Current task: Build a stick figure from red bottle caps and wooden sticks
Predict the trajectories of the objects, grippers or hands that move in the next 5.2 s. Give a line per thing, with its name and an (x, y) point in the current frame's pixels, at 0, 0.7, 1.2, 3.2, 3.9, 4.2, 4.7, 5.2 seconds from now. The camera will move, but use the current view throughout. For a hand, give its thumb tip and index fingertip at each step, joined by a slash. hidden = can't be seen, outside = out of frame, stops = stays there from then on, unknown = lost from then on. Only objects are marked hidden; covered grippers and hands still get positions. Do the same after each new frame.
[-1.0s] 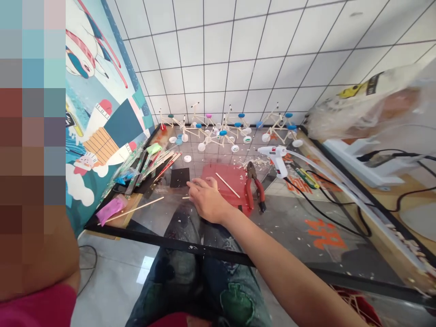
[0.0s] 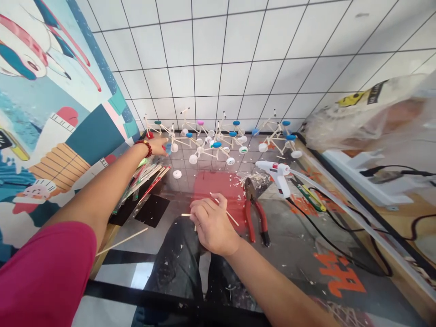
blue bottle cap: (168, 147) (168, 147) (168, 147) (163, 146) (193, 199) (191, 204) (195, 204) (195, 202)
short wooden stick: (187, 215) (188, 212) (188, 212) (189, 211) (205, 199) (200, 202) (202, 197) (201, 193)
right hand: (196, 215)/(192, 218) (196, 213)/(194, 217) (197, 212)/(194, 217) (196, 212)/(194, 217) (207, 203)/(204, 205) (202, 206)/(201, 207) (203, 202)/(203, 202) (203, 198)/(203, 199)

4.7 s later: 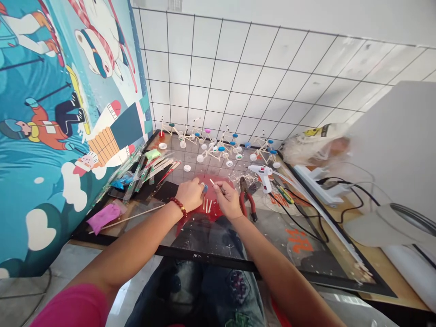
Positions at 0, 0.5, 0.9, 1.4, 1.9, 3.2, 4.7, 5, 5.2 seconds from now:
short wooden stick: (213, 183) (212, 181) (212, 181) (210, 182) (211, 180) (205, 186) (225, 175) stops
left hand: (205, 192)/(202, 190) (205, 191)/(202, 189) (205, 191)/(202, 189) (205, 191)/(202, 188) (204, 190)/(200, 188) (205, 191)/(204, 190) (207, 164)/(207, 152) (204, 160)/(202, 148) (202, 159)/(200, 153)
right hand: (215, 186)/(212, 188) (214, 183)/(211, 186) (214, 183)/(211, 185) (212, 184)/(210, 185) (213, 183)/(211, 185) (209, 188)/(205, 190) (226, 177)/(222, 182) stops

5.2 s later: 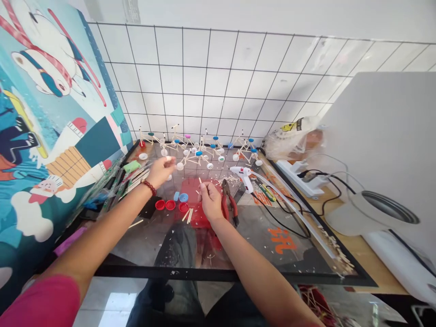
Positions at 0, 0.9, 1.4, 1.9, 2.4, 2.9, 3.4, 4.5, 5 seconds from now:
short wooden stick: (200, 182) hidden hidden hidden (187, 193) (197, 185) (195, 187) (172, 240) (181, 221)
left hand: (179, 168)/(177, 161) (180, 195)/(177, 205) (181, 196)/(174, 208) (180, 194)/(179, 204) (179, 193)/(181, 199) (180, 197)/(179, 194) (169, 193)/(177, 186) (173, 190)/(175, 185) (178, 196)/(182, 188)
right hand: (202, 184)/(199, 190) (184, 198)/(181, 198) (184, 199)/(182, 200) (184, 200)/(182, 201) (188, 196)/(185, 198) (199, 189)/(193, 188) (202, 192)/(196, 190) (175, 237)/(173, 244) (195, 200)/(189, 195)

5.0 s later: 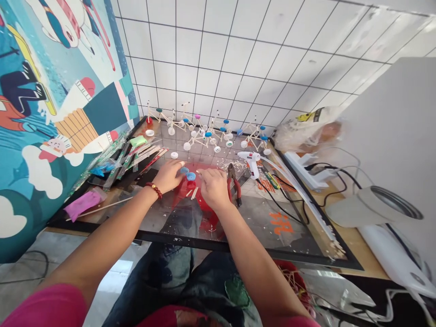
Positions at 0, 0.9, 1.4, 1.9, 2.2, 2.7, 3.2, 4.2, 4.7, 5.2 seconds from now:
white bottle cap: (174, 155) (174, 155) (174, 155) (174, 155) (174, 155) (174, 155) (174, 155) (174, 155) (175, 154) (164, 152)
short wooden stick: (187, 195) (200, 174) (196, 180) hidden hidden hidden hidden (198, 173) stops
left hand: (184, 173)/(188, 166) (182, 169)/(183, 157) (175, 168)/(177, 156) (162, 161)/(163, 158) (178, 169)/(181, 166) (183, 172)/(189, 172) (188, 180)/(192, 180) (181, 172)/(187, 169) (178, 158)/(181, 153) (164, 145)/(168, 146)
right hand: (202, 177)/(195, 173) (204, 174)/(199, 173) (198, 182)/(192, 182) (204, 178)/(199, 177) (202, 178)/(196, 177) (203, 177)/(197, 176) (201, 177)/(196, 175) stops

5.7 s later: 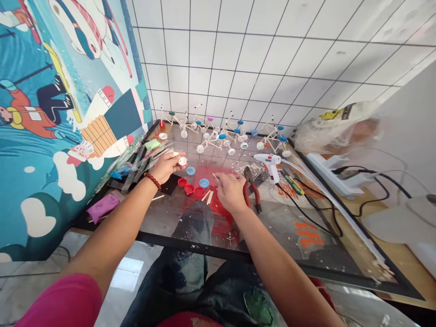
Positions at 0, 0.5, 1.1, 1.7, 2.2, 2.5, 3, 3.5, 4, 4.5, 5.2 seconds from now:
red bottle cap: (199, 193) (199, 193) (199, 193) (199, 193) (199, 193) (199, 193) (200, 188) (204, 177) (201, 178) (200, 188) (199, 188)
left hand: (183, 157)/(184, 156) (185, 164)/(186, 156) (180, 164)/(180, 160) (181, 167)/(185, 159) (193, 179)/(196, 174) (190, 197)/(197, 187) (204, 193)/(206, 185) (203, 183)/(208, 176) (202, 183)/(205, 178) (206, 199)/(206, 184) (204, 195)/(202, 188)

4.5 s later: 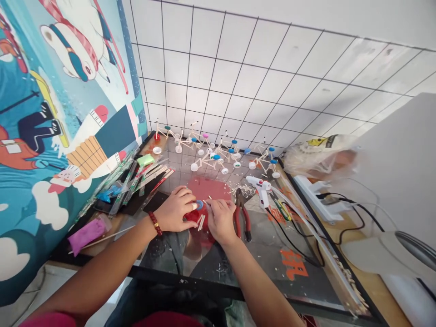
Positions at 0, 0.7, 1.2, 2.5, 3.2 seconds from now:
left hand: (198, 226)/(199, 209) (197, 220)/(195, 212) (188, 196)/(191, 190) (188, 198)/(191, 195) (181, 191)/(186, 188)

